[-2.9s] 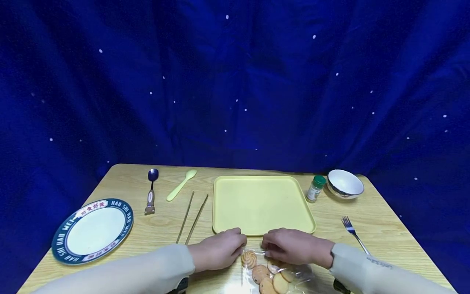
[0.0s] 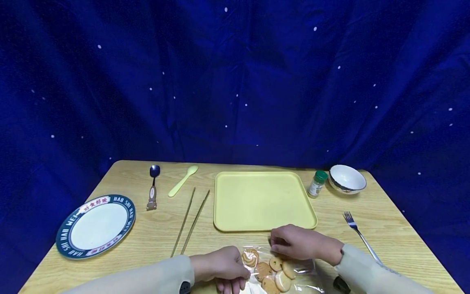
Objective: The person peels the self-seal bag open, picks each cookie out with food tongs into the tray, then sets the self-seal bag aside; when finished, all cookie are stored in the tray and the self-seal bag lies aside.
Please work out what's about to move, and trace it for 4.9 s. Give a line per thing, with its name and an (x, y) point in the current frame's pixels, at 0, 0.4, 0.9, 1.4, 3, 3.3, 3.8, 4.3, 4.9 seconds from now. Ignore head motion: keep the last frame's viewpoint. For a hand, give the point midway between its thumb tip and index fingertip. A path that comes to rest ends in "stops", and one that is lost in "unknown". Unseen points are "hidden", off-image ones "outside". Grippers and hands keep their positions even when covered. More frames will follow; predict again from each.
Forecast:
left hand: (245, 277) (234, 280) (243, 282) unknown
right hand: (271, 244) (275, 247) (286, 246) (295, 246) (312, 275) (311, 274) (313, 265) (281, 262) (280, 261)

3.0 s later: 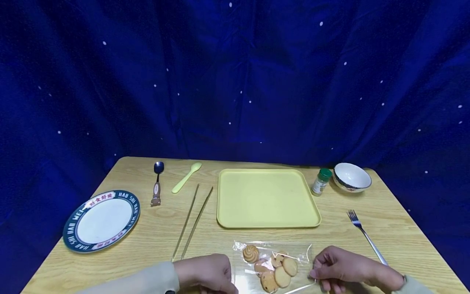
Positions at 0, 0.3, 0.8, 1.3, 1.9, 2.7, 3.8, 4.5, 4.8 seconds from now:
metal food tongs: (190, 224) (190, 224) (190, 224) (190, 224) (190, 224) (190, 224) (178, 229) (205, 262) (209, 260)
left hand: (229, 285) (241, 269) (249, 265) (250, 260) (248, 263) (195, 215) (176, 229) (202, 260) (207, 258)
right hand: (315, 272) (314, 272) (316, 263) (284, 259) (282, 258) (284, 254) stops

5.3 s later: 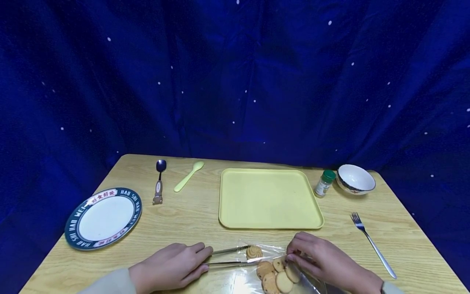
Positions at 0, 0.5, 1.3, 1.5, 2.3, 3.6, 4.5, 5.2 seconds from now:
metal food tongs: (214, 258) (200, 258) (209, 192) (216, 190) (214, 193) (217, 265) (227, 264) (212, 261)
swirl butter cookie: (254, 253) (239, 255) (235, 179) (239, 180) stops
chocolate chip cookie: (265, 270) (265, 270) (265, 270) (265, 270) (265, 270) (265, 270) (265, 267) (247, 261)
left hand: (211, 258) (195, 258) (206, 197) (214, 195) (211, 197) (211, 261) (223, 262) (206, 260)

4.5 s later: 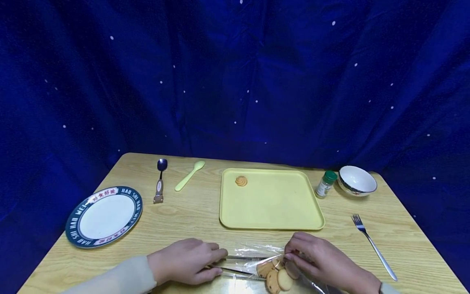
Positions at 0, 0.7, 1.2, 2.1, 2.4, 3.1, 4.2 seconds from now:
metal food tongs: (228, 264) (213, 261) (190, 247) (248, 186) (248, 188) (240, 195) (204, 268)
chocolate chip cookie: (265, 268) (248, 262) (225, 241) (267, 179) stops
left hand: (223, 262) (206, 260) (187, 244) (244, 188) (246, 189) (237, 197) (200, 265)

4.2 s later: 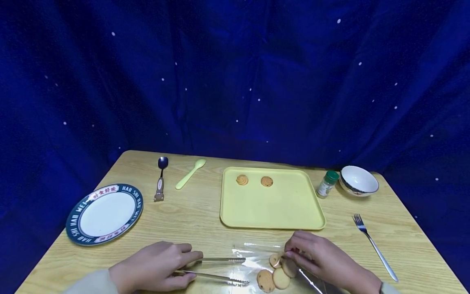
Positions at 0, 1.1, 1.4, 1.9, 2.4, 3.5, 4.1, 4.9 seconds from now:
metal food tongs: (205, 267) (231, 275) (230, 268) (221, 257) (204, 247) (269, 187) (272, 189) (235, 195)
chocolate chip cookie: (266, 281) (270, 283) (268, 272) (259, 257) (242, 242) (292, 181) stops
left hand: (201, 264) (225, 270) (220, 265) (215, 257) (198, 249) (263, 192) (267, 195) (230, 200)
right hand: (285, 251) (283, 251) (290, 246) (294, 245) (294, 245) (286, 250) (284, 250) (285, 246)

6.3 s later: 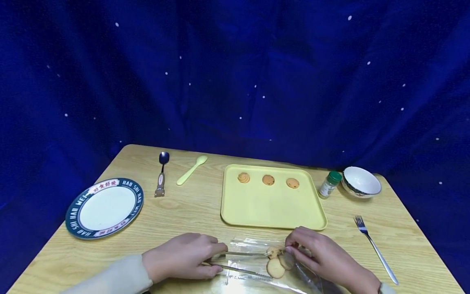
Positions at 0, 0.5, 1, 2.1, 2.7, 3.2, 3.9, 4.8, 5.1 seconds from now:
metal food tongs: (229, 261) (241, 261) (239, 264) (181, 244) (212, 207) (217, 206) (204, 214) (211, 258) (225, 253)
plain pale round cookie: (275, 268) (275, 268) (276, 269) (221, 238) (243, 201) stops
left hand: (222, 260) (232, 258) (228, 260) (180, 242) (209, 212) (215, 212) (203, 217) (207, 255) (219, 252)

